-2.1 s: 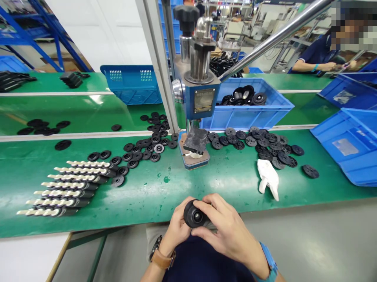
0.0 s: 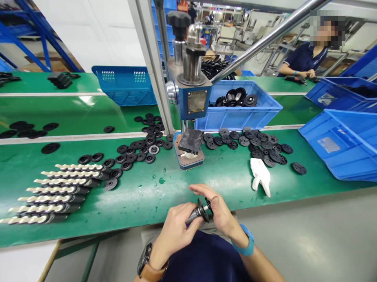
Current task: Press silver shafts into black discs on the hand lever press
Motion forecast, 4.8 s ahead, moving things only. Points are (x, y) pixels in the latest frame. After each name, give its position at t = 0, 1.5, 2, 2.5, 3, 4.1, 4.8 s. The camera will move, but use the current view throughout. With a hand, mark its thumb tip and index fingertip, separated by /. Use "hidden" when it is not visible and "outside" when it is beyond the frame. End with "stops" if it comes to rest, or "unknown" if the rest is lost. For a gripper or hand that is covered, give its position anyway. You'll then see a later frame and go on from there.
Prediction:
steel press lever with red knob: (277, 34) (277, 34) (277, 34) (277, 34) (282, 34) (254, 117) (248, 121)
black disc and silver shaft assembly: (200, 211) (193, 216) (186, 180) (191, 137) stops
left hand: (198, 215)/(197, 218) (196, 214)/(199, 203) (184, 176)/(180, 172) (194, 130)/(191, 132) (196, 129)/(193, 131) (195, 132)/(196, 130) (195, 133)/(194, 131)
right hand: (216, 199)/(192, 189) (189, 251)/(184, 198) (203, 192)/(199, 175) (231, 157)/(228, 143) unknown

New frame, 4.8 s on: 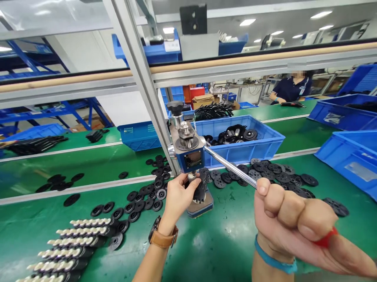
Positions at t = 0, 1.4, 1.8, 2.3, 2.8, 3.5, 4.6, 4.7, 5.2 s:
steel press lever with red knob: (243, 175) (265, 98) stops
black disc and silver shaft assembly: (196, 185) (233, 194) hidden hidden hidden hidden hidden hidden hidden
silver shaft with white tip: hidden hidden hidden hidden (108, 241) (103, 258) (209, 257) (205, 256) (205, 273)
left hand: (199, 178)/(199, 175) (198, 233)/(205, 229) (161, 248)/(169, 245) (107, 228)/(107, 225) (110, 242)/(113, 243) (101, 258)/(103, 257) (212, 259)/(213, 253) (208, 258)/(209, 253) (210, 280)/(206, 271)
right hand: (337, 242)/(306, 234) (237, 186)/(233, 187) (240, 148)/(236, 149) (243, 232)/(240, 226) unknown

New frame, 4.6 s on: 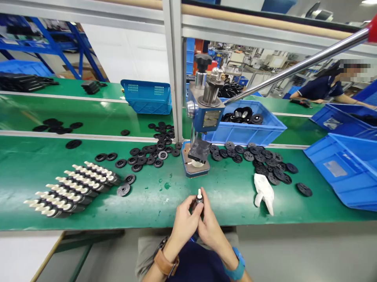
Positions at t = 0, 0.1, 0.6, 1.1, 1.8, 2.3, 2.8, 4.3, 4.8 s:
silver shaft with white tip: (199, 203) (196, 202) (197, 211) (197, 212) (195, 209) (191, 201) (190, 203) (193, 208) (194, 207)
large black perforated disc: (237, 158) (237, 158) (237, 158) (237, 158) (237, 158) (237, 157) (236, 164) (203, 194) (203, 196)
left hand: (202, 204)/(203, 201) (199, 203)/(200, 201) (199, 215)/(197, 209) (199, 216)/(196, 212) (199, 210)/(195, 212) (190, 198)/(193, 194) (190, 194)/(196, 200) (195, 199)/(197, 208) (195, 202)/(196, 207)
right hand: (196, 210)/(201, 187) (196, 213)/(200, 189) (202, 212)/(199, 203) (203, 212)/(199, 207) (200, 213)/(195, 205) (232, 157)/(238, 154) (232, 166)/(241, 161) (203, 200)/(202, 190) (204, 202)/(203, 193)

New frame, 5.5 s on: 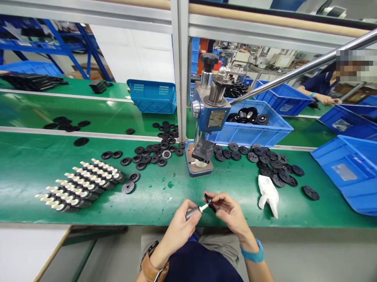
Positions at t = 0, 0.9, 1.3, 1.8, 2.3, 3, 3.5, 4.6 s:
silver shaft with white tip: (194, 212) (198, 221) (191, 219) (155, 208) (158, 209) (194, 218) (197, 221) (196, 223)
large black perforated disc: (210, 204) (205, 220) (193, 218) (150, 207) (151, 208) (195, 215) (201, 216) (200, 217)
small black disc with metal ring: (167, 154) (167, 154) (167, 154) (165, 154) (167, 156) (197, 215) (203, 218) (201, 221)
left hand: (200, 209)/(196, 214) (198, 226)/(198, 227) (191, 223)/(191, 224) (160, 208)/(161, 199) (164, 207)/(165, 198) (196, 216)/(199, 218) (197, 217)/(203, 214) (197, 223)/(200, 213)
right hand: (217, 212)/(213, 201) (206, 236)/(201, 202) (197, 234)/(189, 200) (164, 159)/(168, 153) (164, 158)/(166, 153) (193, 233)/(186, 210) (199, 243)/(196, 207) (196, 242)/(194, 210)

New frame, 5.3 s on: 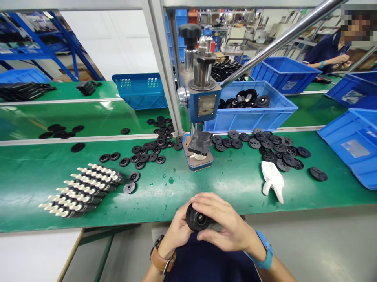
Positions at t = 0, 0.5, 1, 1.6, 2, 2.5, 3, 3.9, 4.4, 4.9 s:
steel press lever with red knob: (286, 39) (286, 39) (286, 39) (286, 39) (286, 39) (286, 39) (286, 39) (306, 29) (279, 90) (257, 126)
silver shaft with white tip: (197, 219) (196, 213) (201, 216) (199, 214) (198, 219) (199, 220) (185, 184) (197, 134) stops
large black perforated disc: (196, 217) (205, 208) (208, 210) (206, 210) (197, 218) (198, 218) (199, 189) (200, 146) stops
small black disc with metal ring: (200, 219) (209, 208) (209, 211) (208, 211) (200, 221) (202, 221) (204, 191) (200, 150) stops
left hand: (201, 217)/(205, 208) (204, 213)/(205, 210) (205, 217)/(205, 220) (204, 215)/(205, 218) (201, 218)/(203, 211) (202, 216)/(204, 215) (192, 184)/(187, 181) (203, 133)/(199, 137) (203, 134)/(202, 134) (202, 135)/(203, 133)
right hand: (198, 242)/(192, 206) (220, 218)/(197, 187) (219, 214)/(196, 191) (218, 215)/(196, 189) (198, 246)/(192, 201) (197, 251)/(193, 203) (210, 200)/(207, 179) unknown

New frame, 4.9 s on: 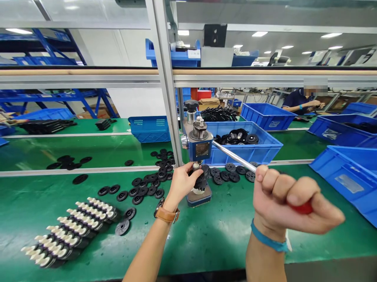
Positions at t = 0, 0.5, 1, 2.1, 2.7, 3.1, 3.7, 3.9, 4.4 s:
steel press lever with red knob: (246, 164) (244, 166) (245, 122) stops
silver shaft with white tip: (196, 170) (196, 170) (192, 218) hidden hidden hidden hidden hidden hidden
large black perforated disc: (200, 181) (200, 181) (192, 215) hidden hidden hidden hidden hidden hidden
small black disc with metal ring: (201, 184) (201, 184) (194, 216) hidden hidden hidden hidden hidden hidden
silver shaft with white tip: hidden hidden hidden hidden (100, 225) (98, 236) (186, 247) (199, 238) (190, 237)
left hand: (201, 170)/(202, 168) (201, 171)/(202, 168) (186, 209)/(192, 206) (153, 224)/(158, 221) (101, 224)/(103, 225) (95, 239)/(96, 241) (185, 239)/(184, 241) (200, 242)/(198, 228) (196, 243)/(193, 233)
right hand: (318, 190)/(299, 202) (320, 197)/(292, 205) (212, 229)/(209, 205) (259, 135)/(249, 135) (244, 221)/(241, 220) unknown

